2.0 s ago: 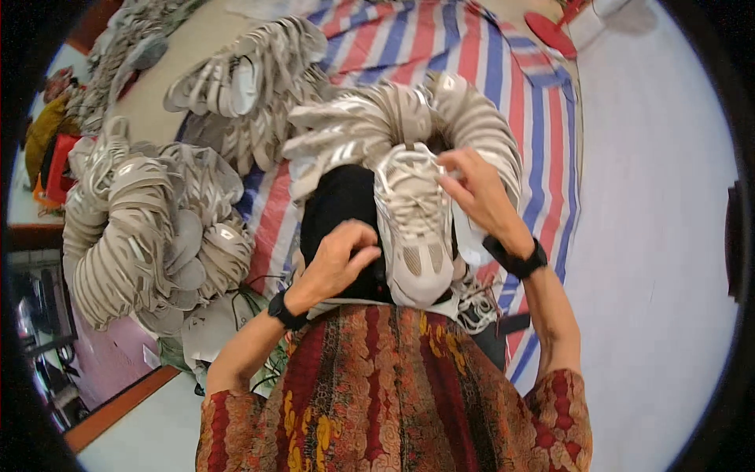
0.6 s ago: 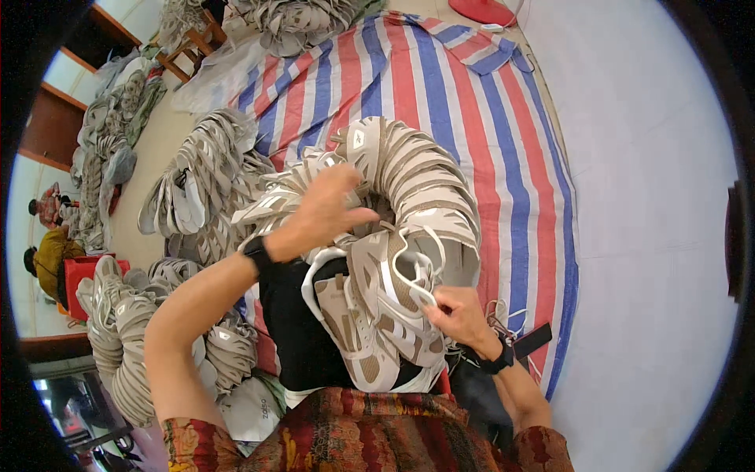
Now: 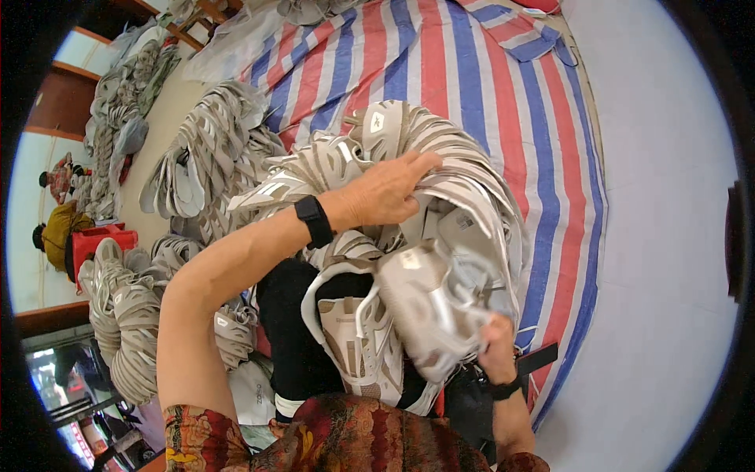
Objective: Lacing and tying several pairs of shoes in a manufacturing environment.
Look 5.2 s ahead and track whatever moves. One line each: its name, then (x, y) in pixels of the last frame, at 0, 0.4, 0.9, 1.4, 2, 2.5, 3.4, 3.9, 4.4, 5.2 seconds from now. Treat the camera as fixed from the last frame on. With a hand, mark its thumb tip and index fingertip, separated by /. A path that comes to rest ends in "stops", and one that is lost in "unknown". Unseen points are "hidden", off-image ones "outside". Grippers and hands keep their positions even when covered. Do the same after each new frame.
beige laced sneaker upper: (436, 307) (441, 289) stops
white flat shoelace: hidden hidden hidden hidden (395, 404) (431, 400) (404, 354) (410, 376) (407, 340) (400, 336)
left hand: (412, 199)/(435, 166) (387, 222)/(403, 197) (344, 304)/(350, 277) (326, 298)/(318, 277) (348, 454)/(351, 446) (329, 431)/(341, 432) (338, 376)/(344, 379) (365, 388)/(364, 388) (359, 340)/(369, 325) (383, 326)/(384, 322)
right hand: (466, 330)/(465, 324) (504, 304)/(503, 297) (416, 319)/(397, 279) (388, 309)/(366, 278) (414, 401)/(415, 397) (579, 341)/(578, 341) (489, 325)/(489, 328) (535, 298)/(541, 280) (408, 344)/(402, 334) (401, 348)/(405, 344)

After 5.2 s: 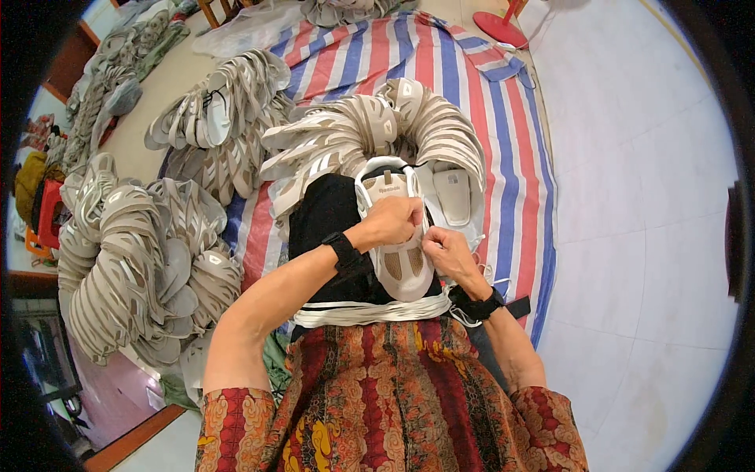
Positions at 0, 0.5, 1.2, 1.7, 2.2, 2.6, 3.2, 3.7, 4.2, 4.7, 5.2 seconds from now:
white flat shoelace: (423, 234) (420, 234) (412, 235) (411, 222) (358, 157) (407, 274) (346, 281) (401, 270) (413, 274) (376, 253) (395, 301)
left hand: (408, 226)/(410, 221) (408, 226)/(412, 221) (409, 227)/(412, 219) (409, 232)/(408, 230) (310, 82)/(310, 75) (416, 240)/(398, 245) (321, 303)/(331, 312) (371, 292)/(380, 302) (315, 335)/(325, 341) (185, 348)/(188, 352) (116, 402)/(111, 393)
right hand: (425, 243)/(426, 245) (420, 243)/(421, 251) (416, 239)/(419, 241) (419, 237)/(419, 221) (419, 243)/(415, 218) (416, 325)/(417, 321) (347, 296)/(337, 272) (369, 296)/(363, 286) (470, 250)/(485, 259) (570, 147)/(572, 171) (591, 187)/(583, 207)

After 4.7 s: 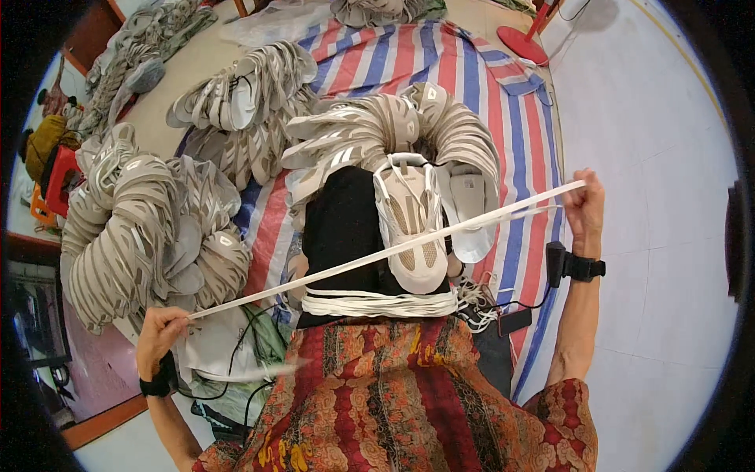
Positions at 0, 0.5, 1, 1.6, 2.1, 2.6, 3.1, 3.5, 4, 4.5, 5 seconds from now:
white flat shoelace: (395, 249) (409, 299) (380, 326) (396, 252) (401, 241) (401, 240) (393, 224) (392, 225) (388, 223) (506, 150) (479, 187)
left hand: (190, 325)/(192, 330) (106, 373)/(103, 363) (142, 293)/(152, 278) (392, 252)/(390, 255) (398, 238)/(392, 244) (404, 242)/(392, 242) (398, 249)/(390, 228) (395, 249)/(386, 231) (387, 245)/(372, 237) (392, 234)/(379, 216) (376, 177)/(360, 165)
right hand: (587, 166)/(587, 189) (604, 206)/(595, 225) (493, 287)/(494, 287) (414, 229)/(405, 232) (414, 232)/(407, 237) (408, 238)/(402, 235) (402, 238)/(400, 231) (396, 236)/(389, 228) (392, 224)/(390, 219) (522, 117)/(515, 117) (476, 145)/(471, 133)

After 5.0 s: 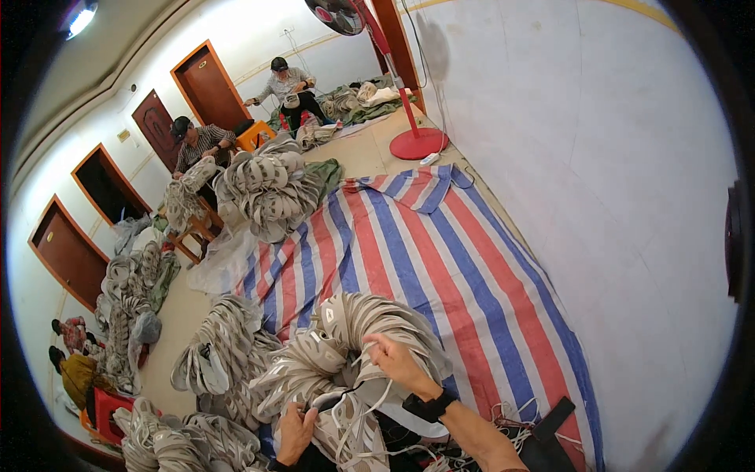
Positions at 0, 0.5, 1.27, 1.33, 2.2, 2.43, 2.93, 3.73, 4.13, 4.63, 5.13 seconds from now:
beige sneaker upper: (349, 434) (349, 434) (349, 434) (349, 434) (349, 434) (349, 434) (349, 434) (363, 436) (373, 431) (373, 433) (358, 438)
white flat shoelace: (377, 399) (348, 389) (264, 426) (255, 430) (249, 418) (248, 421) (302, 450) outside outside (376, 437) (380, 456)
left hand: (316, 411)/(302, 406) (318, 405)/(311, 400) (236, 386)/(231, 385) (225, 384)/(222, 383) (252, 390)/(245, 377) (252, 393)/(247, 380) (278, 420)/(268, 408) (379, 470)/(379, 460) (365, 453)/(353, 445) (364, 462)/(355, 455) outside
right hand: (372, 348)/(366, 336) (354, 374)/(348, 368) (271, 400)/(272, 400) (261, 401)/(263, 402) (264, 392)/(268, 394) (263, 397)/(267, 397) (293, 392)/(302, 405) unknown

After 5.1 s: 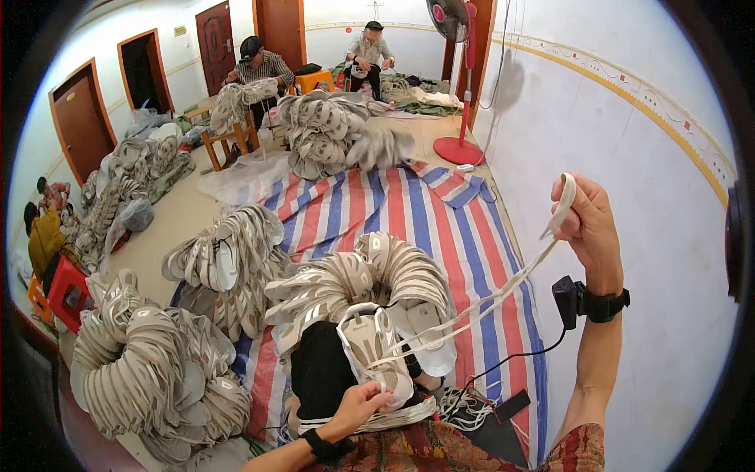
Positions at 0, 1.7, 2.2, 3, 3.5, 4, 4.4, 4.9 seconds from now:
white flat shoelace: (486, 307) (490, 283) (408, 352) (365, 377) (362, 382) (358, 378) (378, 369) (383, 364)
left hand: (388, 396)/(393, 395) (383, 380)/(389, 378) (270, 312)/(273, 335) (347, 353)/(344, 354) (355, 369)/(354, 392) (352, 371)/(349, 387) (244, 416)/(249, 425) (124, 450)/(124, 447)

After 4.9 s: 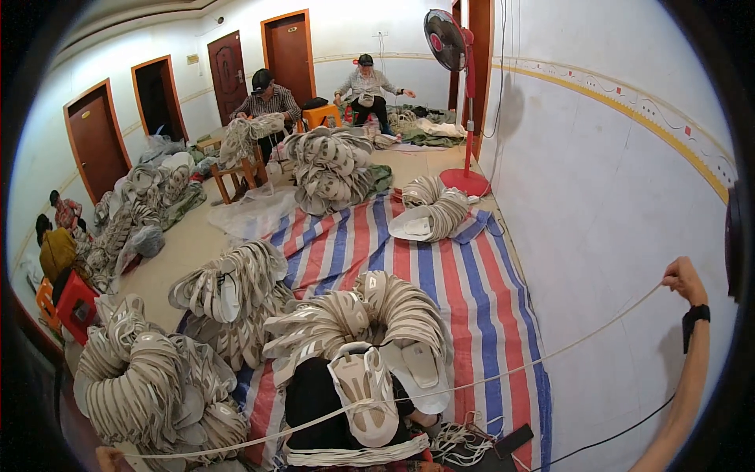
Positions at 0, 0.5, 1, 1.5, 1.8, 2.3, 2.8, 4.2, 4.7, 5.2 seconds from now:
white flat shoelace: (369, 402) (372, 406) (363, 406) (377, 402) (376, 402) (353, 406) (350, 414) (346, 401) (402, 360) (358, 405)
right hand: (665, 281)/(668, 282) (702, 283)/(704, 276) (484, 388)/(485, 371) (389, 395)/(389, 398) (388, 397)/(390, 400) (378, 389)/(379, 383) (363, 400)/(361, 398) (359, 408)/(356, 405) (477, 263)/(479, 261) (367, 396)/(368, 391)

